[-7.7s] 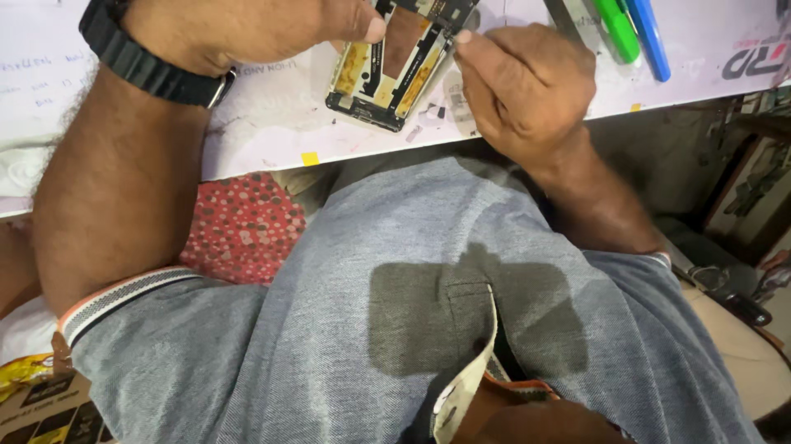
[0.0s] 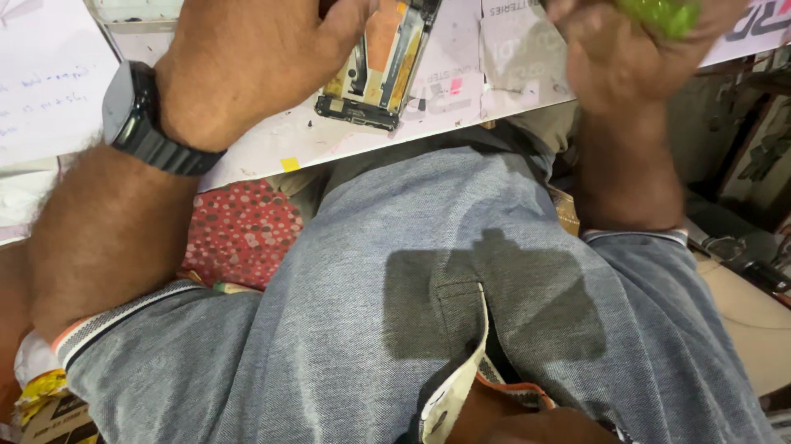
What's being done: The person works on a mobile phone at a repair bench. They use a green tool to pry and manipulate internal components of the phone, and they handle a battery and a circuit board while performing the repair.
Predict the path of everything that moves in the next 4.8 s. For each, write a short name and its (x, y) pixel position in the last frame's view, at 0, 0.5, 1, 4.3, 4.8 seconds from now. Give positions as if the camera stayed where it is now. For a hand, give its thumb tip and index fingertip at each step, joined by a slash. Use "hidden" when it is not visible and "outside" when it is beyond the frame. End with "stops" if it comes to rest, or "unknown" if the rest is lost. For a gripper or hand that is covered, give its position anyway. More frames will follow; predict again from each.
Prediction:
opened phone with exposed circuit board: hidden (391, 32) (399, 41) (350, 78) (350, 78)
translucent green screwdriver: (655, 14) outside outside outside outside
right hand: (593, 3)/(596, 24) outside outside outside outside

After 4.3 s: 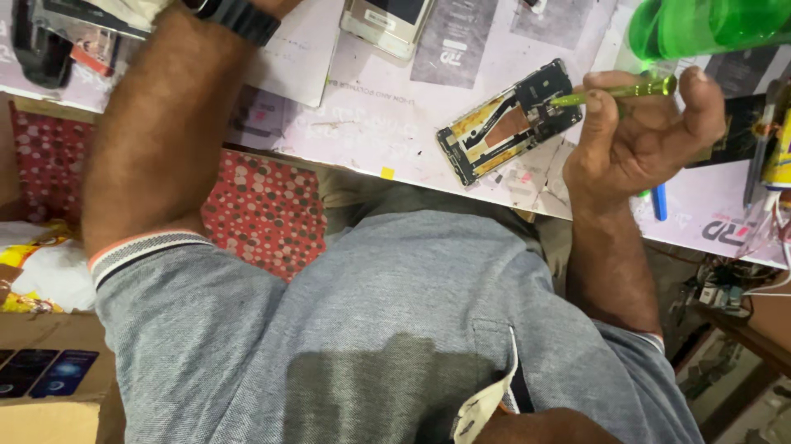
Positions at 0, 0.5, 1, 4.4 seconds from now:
translucent green screwdriver: (608, 92) (607, 92) (604, 97) (551, 100)
right hand: (602, 84)/(696, 76) (599, 88)/(690, 80) (596, 90)/(685, 85) (572, 91)/(653, 89)

